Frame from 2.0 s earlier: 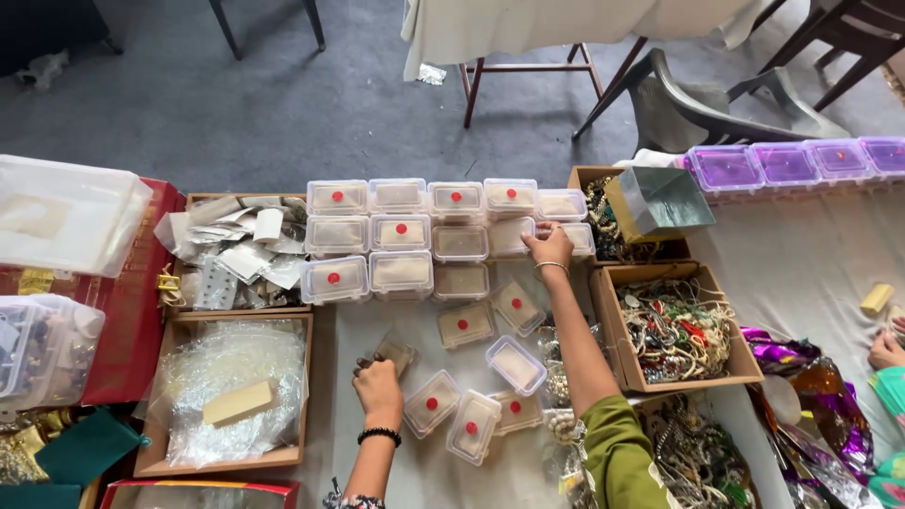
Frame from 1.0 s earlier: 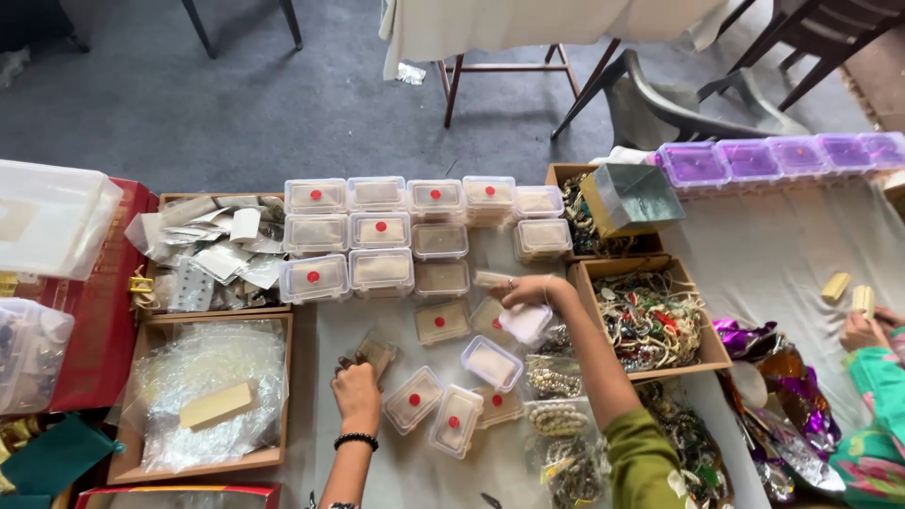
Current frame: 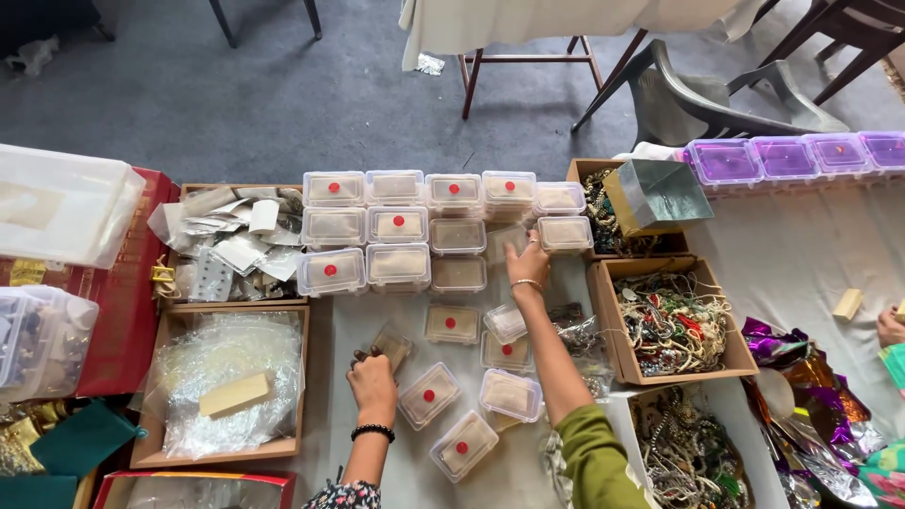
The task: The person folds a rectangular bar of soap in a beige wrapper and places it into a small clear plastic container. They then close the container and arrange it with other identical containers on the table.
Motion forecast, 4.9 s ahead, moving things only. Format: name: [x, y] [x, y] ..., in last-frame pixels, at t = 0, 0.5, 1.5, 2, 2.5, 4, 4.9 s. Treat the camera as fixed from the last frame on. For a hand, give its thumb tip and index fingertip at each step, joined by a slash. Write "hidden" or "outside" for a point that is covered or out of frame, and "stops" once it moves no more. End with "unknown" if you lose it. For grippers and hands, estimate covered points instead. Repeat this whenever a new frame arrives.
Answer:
clear plastic soap container with red dot: [506, 322] [506, 322] [506, 322] [505, 326] [518, 331] [507, 349] [509, 346]
clear soap container with lilac rim: [509, 394] [509, 394] [508, 240] [516, 243] stops
clear plastic soap container with red dot: [428, 396] [428, 396] [428, 396] [428, 396] [469, 378] [417, 448] hidden
clear plastic soap container with red dot: [390, 348] [392, 346] [394, 351] [394, 355] [431, 399] stops
left hand: [383, 376]/[382, 371] [393, 380]/[385, 373] [392, 378]/[387, 373] [384, 373]/[380, 368] [473, 416]/[470, 382] [402, 481]/[401, 436] unknown
right hand: [506, 244]/[531, 230] [514, 279]/[502, 265] [520, 256]/[510, 229] [498, 312]/[497, 295] [497, 400]/[501, 371] [491, 339]/[481, 326] [582, 216]/[560, 191]

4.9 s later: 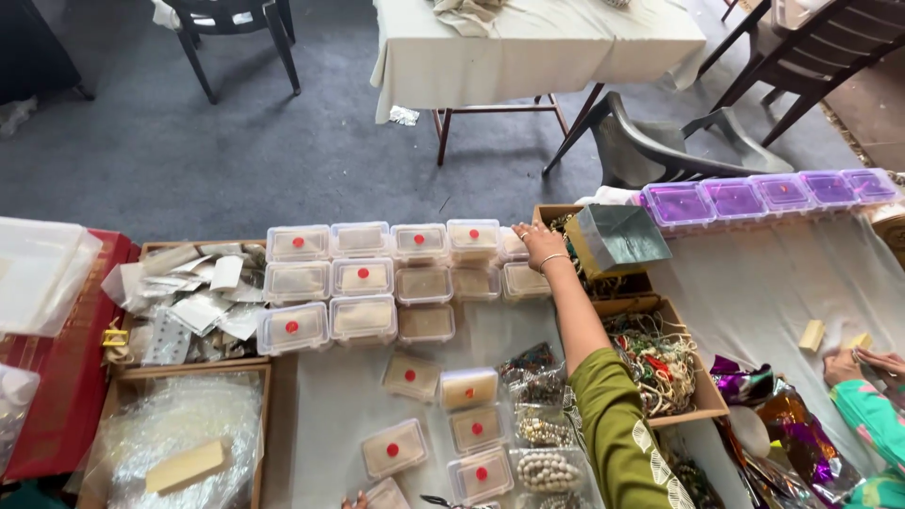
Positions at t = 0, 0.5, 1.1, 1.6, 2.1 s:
clear plastic soap container: [518, 240] [521, 213] [501, 370] [481, 465] [489, 465]
right hand: [535, 249]/[513, 225] [533, 229]/[522, 194] [529, 325]/[503, 291] [510, 263]/[496, 232] [514, 258]/[517, 237]

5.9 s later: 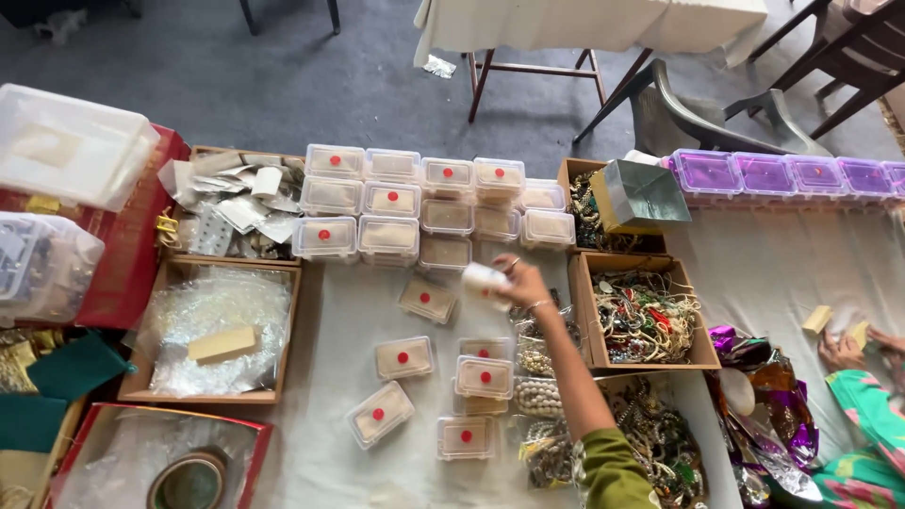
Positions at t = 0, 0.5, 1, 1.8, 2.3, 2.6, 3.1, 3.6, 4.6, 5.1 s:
clear plastic soap container with red dot: [485, 281] [488, 218] [489, 215] [495, 213] [495, 213] [495, 213] [495, 213] [495, 213] hidden hidden
clear plastic soap container with red dot: [427, 298] [427, 298] [427, 298] [428, 303] [452, 208] [445, 209] stops
clear plastic soap container with red dot: [484, 349] [484, 349] [484, 349] [484, 349] [484, 349] [484, 349] [475, 354] [470, 353] [497, 213] [498, 203]
right hand: [492, 288]/[495, 273] [502, 230]/[498, 203] [508, 229]/[496, 202] [434, 330]/[440, 299] [464, 234]/[459, 216] [457, 232]/[456, 216] [480, 366]/[471, 342] [479, 360]/[449, 325] [499, 230]/[486, 199] [474, 247]/[478, 212]

